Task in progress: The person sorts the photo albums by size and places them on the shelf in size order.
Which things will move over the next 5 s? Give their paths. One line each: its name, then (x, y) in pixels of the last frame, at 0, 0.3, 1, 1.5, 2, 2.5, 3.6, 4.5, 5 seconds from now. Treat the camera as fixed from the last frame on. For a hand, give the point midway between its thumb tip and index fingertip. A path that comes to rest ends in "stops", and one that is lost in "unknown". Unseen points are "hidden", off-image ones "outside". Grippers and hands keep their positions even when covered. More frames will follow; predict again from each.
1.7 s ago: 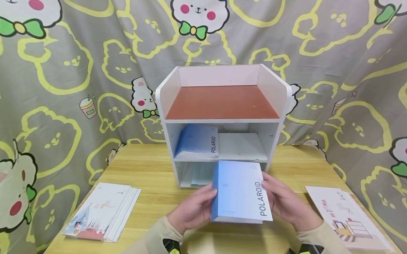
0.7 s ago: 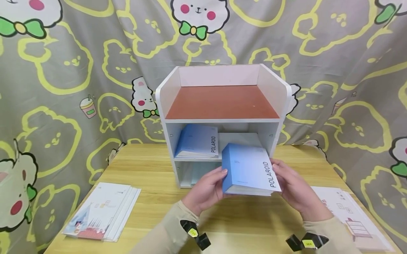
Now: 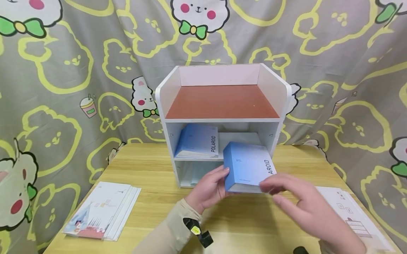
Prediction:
blue Polaroid photo album: (249, 168) (250, 166) (247, 154) (247, 150) (247, 149) (245, 144) (244, 141) stops
white photo album with living room illustration: (348, 214) (348, 214) (348, 214) (348, 214) (348, 214) (348, 214) (348, 214) (348, 214) (336, 216)
left hand: (234, 167) (234, 166) (232, 168) (224, 170) (233, 178) (231, 172) (233, 169) (215, 185) (207, 200)
right hand: (267, 191) (241, 203) (237, 188) (251, 181) (254, 180) (252, 177) (254, 173) (294, 185) unknown

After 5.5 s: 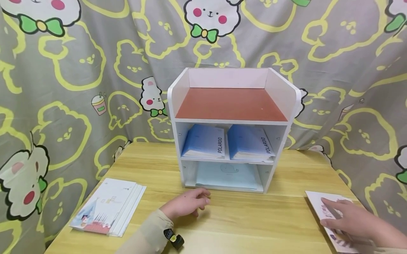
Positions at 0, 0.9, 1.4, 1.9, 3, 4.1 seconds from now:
white photo album with living room illustration: (336, 219) (286, 223) (249, 221) (233, 221) (239, 215) (228, 213)
right hand: (325, 211) (275, 218) (241, 217) (226, 217) (261, 196) (254, 203)

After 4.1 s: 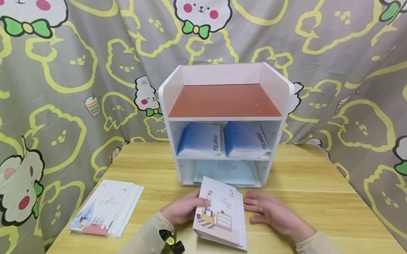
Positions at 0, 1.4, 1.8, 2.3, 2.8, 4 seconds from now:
white photo album with living room illustration: (221, 212) (215, 167) (212, 141) (205, 126) (202, 123) (193, 104)
left hand: (213, 199) (185, 157) (174, 137) (171, 130) stops

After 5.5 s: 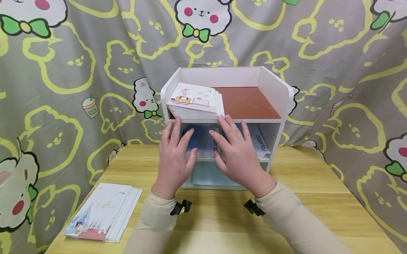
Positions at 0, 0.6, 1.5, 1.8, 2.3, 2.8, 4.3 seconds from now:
white photo album with blue tent illustration: (103, 212) (103, 212) (113, 211) (115, 211) (138, 212) (174, 215) (230, 218)
left hand: (193, 140) (171, 158) unknown
right hand: (214, 141) (225, 168) (247, 194) (250, 192) (248, 194) (247, 197) (255, 195)

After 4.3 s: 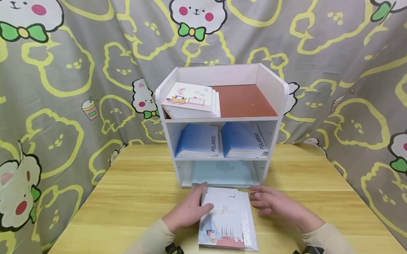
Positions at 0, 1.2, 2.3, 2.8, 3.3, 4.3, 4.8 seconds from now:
white photo album with blue tent illustration: (226, 217) (227, 217) (240, 145) (250, 125) (248, 124) (244, 107) (240, 103)
left hand: (211, 195) (220, 209) (215, 139) (223, 114) (222, 112) (230, 119) (231, 138)
right hand: (253, 194) (239, 207) (264, 134) (273, 125) (296, 163) (233, 134) (247, 132)

